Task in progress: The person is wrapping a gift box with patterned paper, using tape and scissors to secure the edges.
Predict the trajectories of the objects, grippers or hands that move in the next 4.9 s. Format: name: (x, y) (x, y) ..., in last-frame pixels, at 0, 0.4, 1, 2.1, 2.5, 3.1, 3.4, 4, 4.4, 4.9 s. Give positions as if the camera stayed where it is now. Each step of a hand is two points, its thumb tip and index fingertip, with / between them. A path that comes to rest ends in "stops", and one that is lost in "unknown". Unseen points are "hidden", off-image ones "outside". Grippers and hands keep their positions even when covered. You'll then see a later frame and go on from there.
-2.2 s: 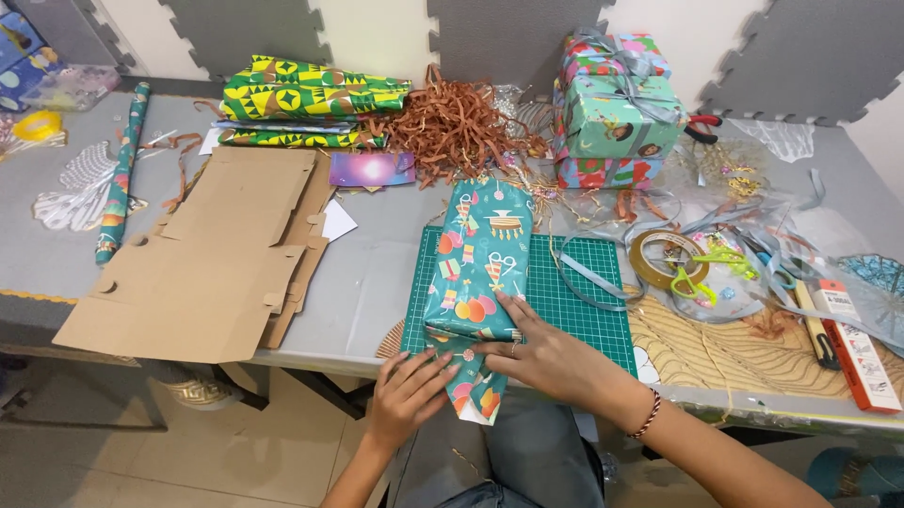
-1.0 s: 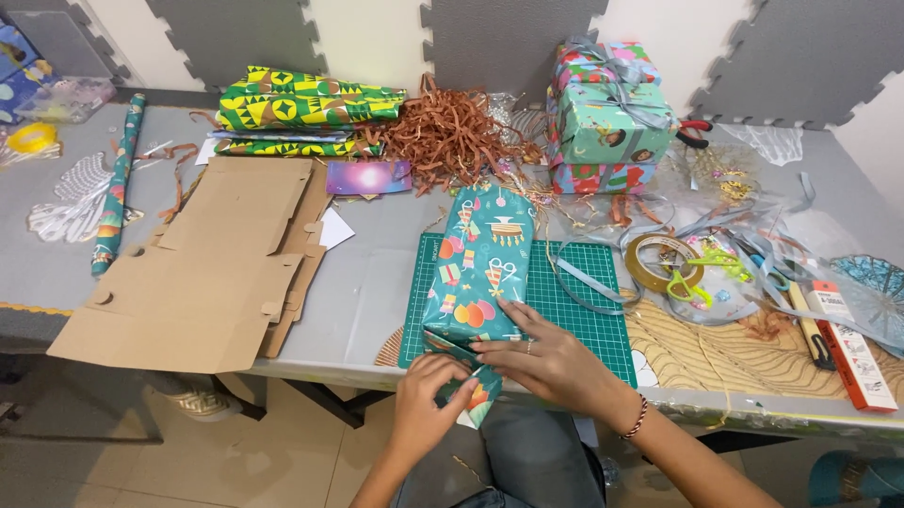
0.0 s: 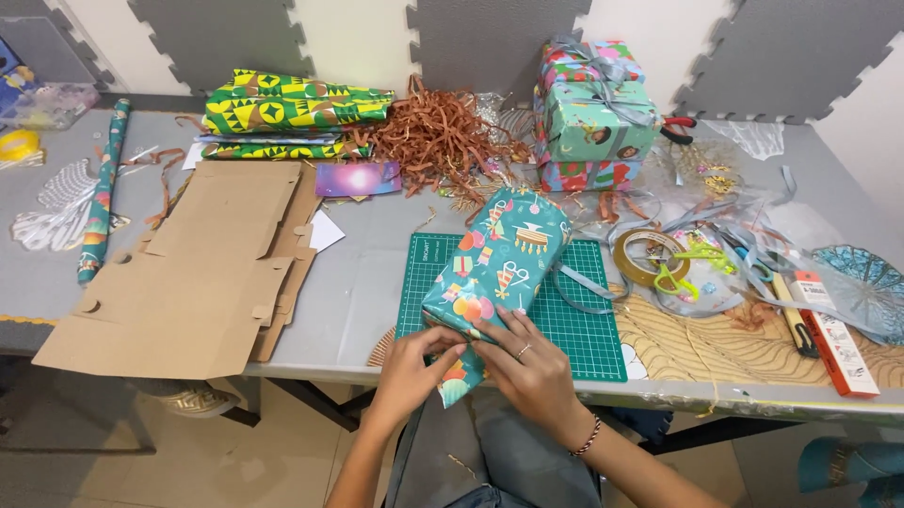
box in teal patterned wrapping paper: (497, 271) (498, 271) (501, 270) (498, 269) (499, 271) (497, 268) (477, 270) (442, 282) stops
left hand: (465, 347)/(468, 346) (465, 341)/(465, 347) (458, 402)/(439, 352) (467, 348)/(455, 338) (458, 338)/(459, 341) (467, 342)/(433, 279) (471, 343)/(425, 299) (434, 367)/(384, 340) (427, 363)/(380, 342) (438, 364)/(388, 342)
right hand: (479, 355)/(475, 342) (473, 349)/(472, 342) (470, 346)/(474, 342) (467, 346)/(466, 338) (472, 348)/(474, 321) (476, 351)/(474, 340) (522, 397)/(503, 414) (467, 372)/(480, 426) (474, 360)/(483, 398) (454, 377)/(478, 423)

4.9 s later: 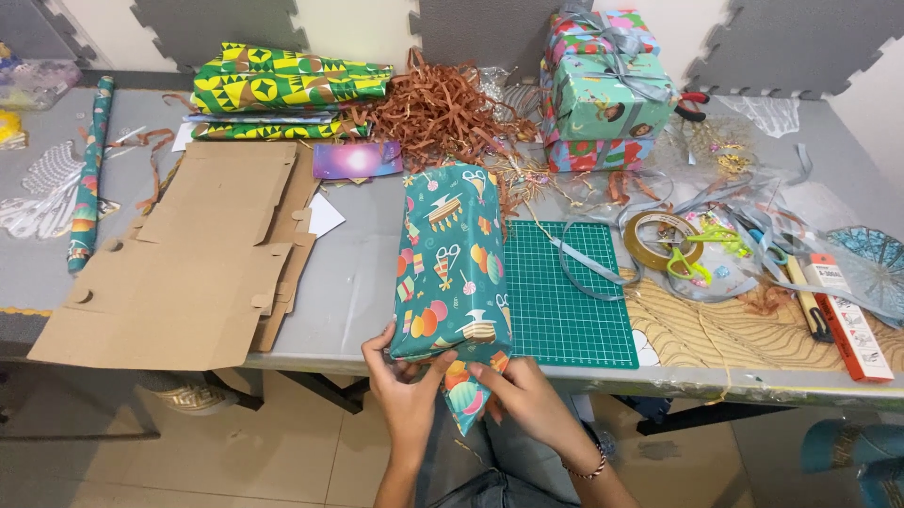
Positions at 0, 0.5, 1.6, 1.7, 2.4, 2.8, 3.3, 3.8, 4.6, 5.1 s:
box in teal patterned wrapping paper: (451, 268) (460, 273) (460, 262) (459, 263) (474, 265) (473, 264) (476, 266) (487, 275) (507, 279) (510, 289)
left hand: (451, 353)/(398, 330) (471, 357)/(413, 333) (458, 397)/(447, 357) (448, 368)/(453, 355) (444, 356)/(450, 363) (469, 358)/(453, 362) (469, 366)/(459, 362) (504, 381)/(463, 375) (522, 372)/(513, 365) (522, 372)/(507, 369)
right hand: (469, 366)/(493, 412) (460, 383)/(456, 397) (478, 371)/(458, 360) (484, 369)/(463, 361) (481, 379)/(476, 356) (476, 365)/(474, 364) (491, 354)/(482, 361) (506, 356)/(500, 368) (504, 363)/(523, 292) (550, 399)/(575, 378)

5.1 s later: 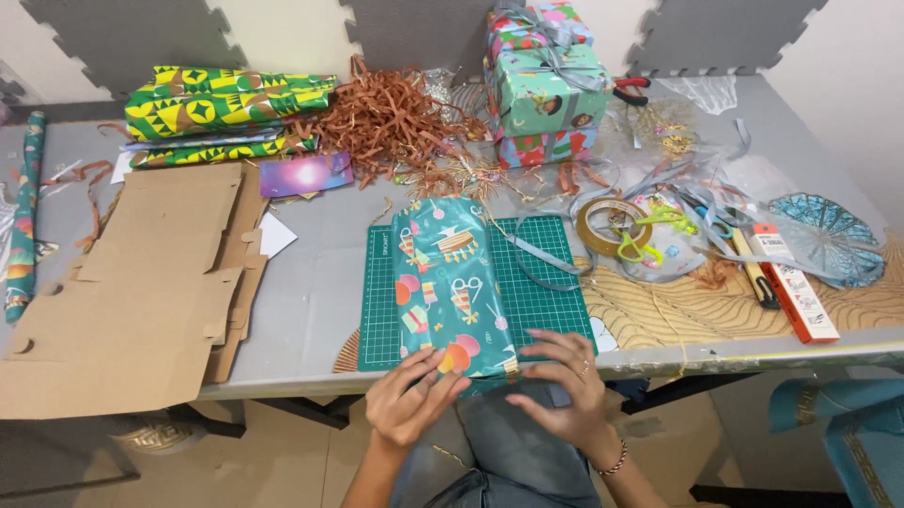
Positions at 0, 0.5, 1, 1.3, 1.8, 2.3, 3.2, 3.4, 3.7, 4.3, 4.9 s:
box in teal patterned wrapping paper: (452, 294) (450, 291) (461, 279) (455, 280) (465, 277) (466, 282) (472, 287) (471, 287) (470, 288) (464, 290) (452, 273)
roll of clear yellowish tape: (613, 227) (613, 227) (613, 227) (613, 227) (613, 227) (613, 227) (613, 227) (613, 227) (613, 227) (613, 203) (683, 190)
green-handled scissors: (657, 217) (657, 217) (657, 217) (657, 217) (657, 217) (657, 217) (661, 220) (655, 222) (656, 218) (641, 211) (708, 215)
left hand: (471, 375)/(455, 374) (443, 328)/(428, 322) (452, 279)/(432, 279) (457, 331)/(440, 319) (484, 354)/(463, 340) (479, 375)/(455, 366) (480, 372)/(470, 362) (479, 372)/(468, 364) (478, 372)/(468, 362) (475, 373)/(467, 357) (452, 341)/(447, 327)
right hand: (503, 399)/(525, 375) (494, 372)/(521, 319) (512, 346)/(522, 346) (508, 343)/(518, 325) (506, 361)/(502, 273) (497, 393)/(482, 339) (632, 241)/(660, 238) (629, 242)/(652, 243) (654, 238)/(673, 228) (637, 230)/(635, 223) (709, 216)/(709, 192)

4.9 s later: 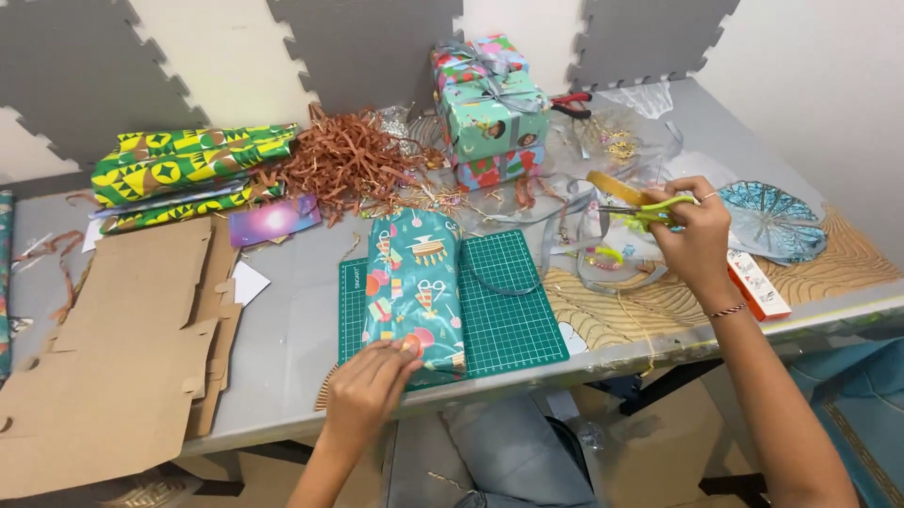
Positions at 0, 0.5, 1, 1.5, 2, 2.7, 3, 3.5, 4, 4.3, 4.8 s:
roll of clear yellowish tape: (623, 192) (632, 207) (630, 237) (574, 341) (534, 374) (524, 396) (518, 365) (509, 354) (502, 368) (504, 366) (503, 360)
green-handled scissors: (650, 212) (666, 219) (702, 268) (705, 395) (653, 383) (635, 444) (606, 457) (586, 451) stops
left hand: (422, 362)/(415, 349) (411, 347)/(405, 346) (569, 368)/(569, 353) (587, 393)/(494, 284) (521, 427)/(493, 301) (454, 392)/(473, 377) (511, 418)/(506, 352) (490, 382)/(500, 371) (487, 387)/(492, 370) (466, 371)/(481, 346) (481, 385)/(472, 350)
right hand: (650, 213)/(645, 191) (661, 202)/(667, 186) (683, 242)/(690, 226) (658, 358)/(614, 315) (588, 365)/(578, 320) (577, 409)/(562, 389) (569, 403)/(559, 383) (558, 401)/(552, 380) (556, 403)/(551, 388) (554, 397)/(547, 386) (553, 393)/(544, 380)

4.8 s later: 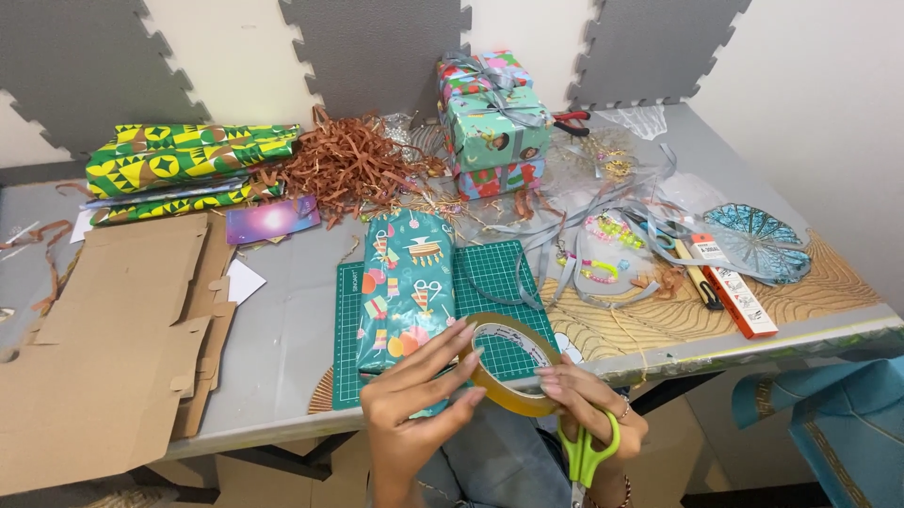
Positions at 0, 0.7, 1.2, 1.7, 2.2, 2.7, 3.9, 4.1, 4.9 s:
roll of clear yellowish tape: (511, 364) (510, 361) (505, 367) (508, 363) (505, 366) (507, 364) (498, 350) stops
green-handled scissors: (583, 461) (579, 455) (575, 460) (577, 454) (574, 461) (570, 457) (556, 452) (557, 454) (565, 450)
left hand: (485, 389)/(479, 354) (473, 378)/(471, 348) (468, 388)/(464, 354) (471, 376)/(468, 344) (473, 380)/(464, 347) (462, 368)/(463, 343) (445, 364)/(450, 372) (442, 364)/(448, 376) (468, 390)/(444, 340)
right hand: (555, 400)/(545, 387) (548, 388)/(547, 375) (548, 401)/(540, 385) (555, 400)/(547, 378) (552, 408)/(541, 384) (553, 399)/(544, 379) (522, 400)/(520, 388) (520, 403)/(520, 386) (537, 394)/(532, 384)

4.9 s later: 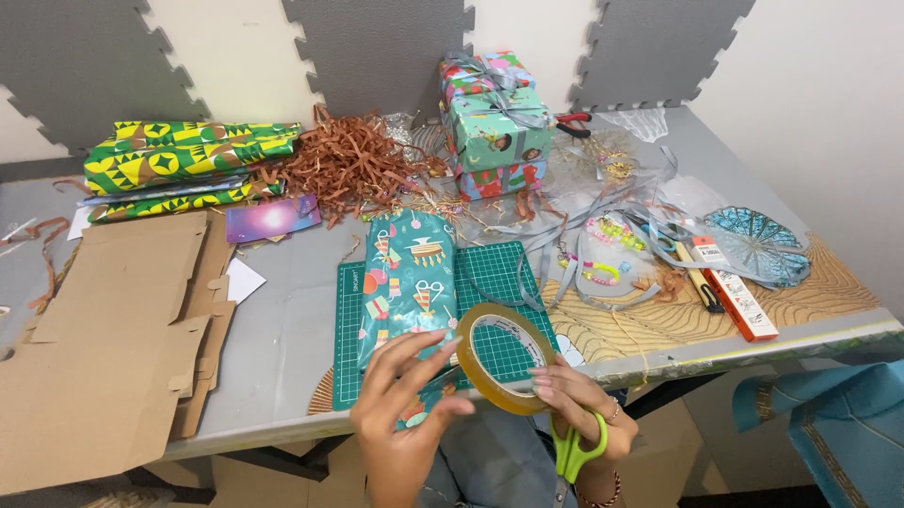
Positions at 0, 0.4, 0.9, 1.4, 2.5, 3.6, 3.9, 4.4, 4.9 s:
roll of clear yellowish tape: (506, 358) (515, 355) (528, 350) (513, 349) (515, 360) (518, 350) (521, 353) (517, 357) (515, 361)
green-handled scissors: (571, 456) (572, 458) (571, 455) (555, 447) (583, 443) stops
left hand: (474, 394)/(451, 344) (484, 361)/(482, 341) (493, 343)/(495, 341) (456, 340)/(466, 356) (450, 353)/(466, 373) (376, 445)/(394, 464) (404, 375)/(435, 390) (417, 380)/(433, 421) (340, 400)/(393, 414)
right hand: (542, 399)/(537, 389) (546, 389)/(542, 381) (562, 404)/(558, 381) (533, 391)/(528, 388) (561, 393)/(555, 379) (567, 381)/(561, 363) stops

